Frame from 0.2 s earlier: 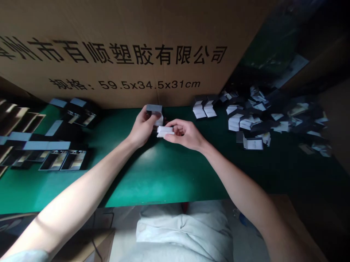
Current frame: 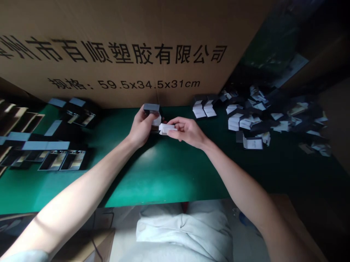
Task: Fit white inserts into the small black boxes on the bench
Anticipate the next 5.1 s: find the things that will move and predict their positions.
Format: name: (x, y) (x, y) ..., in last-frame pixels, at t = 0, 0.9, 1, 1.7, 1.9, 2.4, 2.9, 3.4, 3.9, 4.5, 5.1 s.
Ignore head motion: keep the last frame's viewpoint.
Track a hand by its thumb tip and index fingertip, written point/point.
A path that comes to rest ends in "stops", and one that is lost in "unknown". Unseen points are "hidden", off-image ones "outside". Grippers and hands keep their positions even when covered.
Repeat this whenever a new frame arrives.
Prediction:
small black hinged box: (153, 114) (154, 114) (153, 114) (154, 114) (158, 116) (163, 115) (167, 117) (168, 117) (164, 115) stops
white box insert: (167, 129) (166, 130) (167, 130) (167, 129) (167, 124) (169, 122) (169, 126) (168, 125) stops
left hand: (160, 114)/(155, 112) (159, 111)/(156, 112) (161, 112)/(157, 112) (163, 115)/(159, 113) (157, 112)/(160, 110) (160, 122)/(162, 107) (162, 125)/(168, 106) (162, 125)/(167, 110) (160, 124)/(164, 106) (161, 125)/(165, 105) (162, 127)/(167, 105)
right hand: (165, 133)/(165, 128) (165, 134)/(165, 129) (165, 134)/(165, 129) (165, 134)/(165, 127) (165, 131)/(165, 122) (167, 128)/(167, 119) (167, 133)/(166, 122) (167, 133)/(165, 119) (167, 129)/(168, 119) (168, 128)/(168, 119) (169, 124)/(169, 120)

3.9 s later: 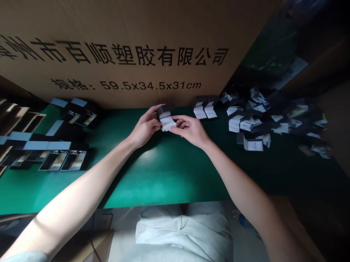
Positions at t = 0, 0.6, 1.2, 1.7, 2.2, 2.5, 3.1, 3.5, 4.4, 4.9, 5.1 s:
left hand: (161, 125)/(165, 107) (162, 126)/(166, 106) (163, 128)/(168, 106) (167, 128)/(168, 107) (165, 127)/(167, 108) (167, 125)/(167, 108) (173, 132)/(168, 103) stops
right hand: (168, 130)/(169, 120) (169, 129)/(169, 120) (170, 125)/(170, 121) (170, 126)/(171, 121) (171, 123)/(171, 121) (171, 124)/(170, 120) (172, 125)/(170, 122) (174, 123)/(169, 122) (175, 124)/(169, 122) (174, 119)/(177, 123) (171, 121)/(176, 126)

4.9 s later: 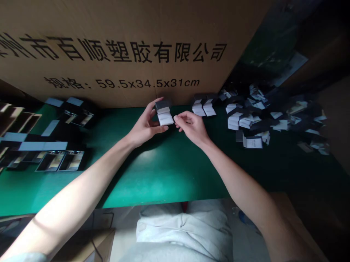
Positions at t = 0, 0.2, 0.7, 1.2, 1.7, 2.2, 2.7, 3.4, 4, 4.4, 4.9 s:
left hand: (170, 130)/(164, 98) (171, 130)/(165, 99) (172, 130)/(166, 99) (174, 131)/(167, 100) (172, 131)/(167, 101) (171, 129)/(164, 100) (171, 128)/(165, 100) (171, 128)/(164, 100) (173, 132)/(169, 104) (172, 126)/(164, 102) (175, 132)/(166, 99)

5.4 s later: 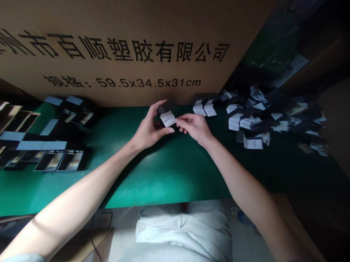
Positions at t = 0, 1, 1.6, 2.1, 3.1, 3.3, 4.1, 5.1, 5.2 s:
small black hinged box: (167, 114) (167, 114) (168, 115) (170, 116) (171, 117) (172, 118) (172, 123) stops
white box insert: (169, 120) (170, 120) (170, 123) (171, 123) (172, 124) (173, 124) (172, 127) stops
left hand: (176, 133)/(167, 101) (175, 132)/(168, 102) (170, 122)/(170, 103) (173, 122)/(171, 108) (174, 123)/(173, 109) (173, 121)/(173, 110) (177, 123)/(173, 114) (177, 125)/(175, 118) (177, 125)/(175, 117)
right hand: (172, 120)/(175, 122) (175, 121)/(175, 116) (172, 119)/(173, 116) (171, 118)/(174, 117) (172, 127)/(173, 118) (172, 127)/(171, 118) (174, 122)/(171, 116) (176, 119)/(175, 122) (176, 119)/(175, 121)

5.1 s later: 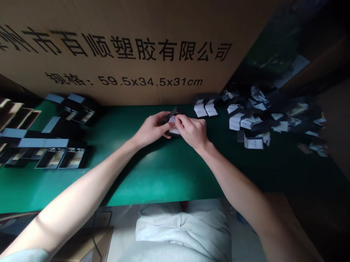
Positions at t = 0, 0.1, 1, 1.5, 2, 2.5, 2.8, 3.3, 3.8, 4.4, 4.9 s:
small black hinged box: (174, 122) (174, 122) (175, 121) (176, 121) (182, 117) (184, 120) stops
white box insert: (174, 127) (174, 127) (174, 127) (174, 129) (176, 121) (181, 120) stops
left hand: (179, 124)/(176, 117) (179, 124)/(176, 116) (178, 124)/(177, 115) (178, 126)/(179, 116) (179, 129)/(176, 107) (165, 121)/(166, 103) (164, 121)/(165, 102) (166, 122)/(166, 104) (167, 122)/(166, 105) stops
right hand: (177, 118)/(176, 121) (177, 118)/(176, 120) (178, 116)/(180, 111) (179, 117)/(176, 106) (183, 114)/(187, 103) (188, 116)/(183, 112) stops

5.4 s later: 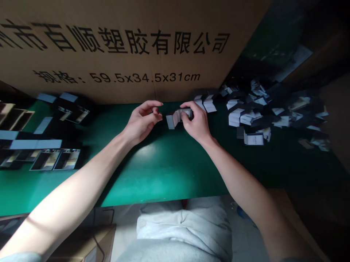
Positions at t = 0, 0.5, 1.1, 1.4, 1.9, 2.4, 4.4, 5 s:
small black hinged box: (179, 117) (177, 115) (179, 114) (179, 115) (178, 116) (179, 116) (159, 113) (162, 111)
white box insert: (177, 117) (174, 115) hidden hidden hidden hidden (159, 118) (162, 115)
left hand: (165, 119)/(160, 106) (162, 109)/(157, 106) (173, 121)/(173, 105) (174, 126)/(174, 108) (173, 123)/(173, 109) (173, 125)/(173, 109) (164, 115)/(161, 105) (167, 114)/(165, 104)
right hand: (184, 113)/(180, 109) (182, 114)/(180, 109) (181, 116)/(175, 105) (179, 117)/(174, 107) (182, 113)/(173, 107) (183, 114)/(173, 106) (215, 177)/(191, 181) (280, 130)/(278, 125)

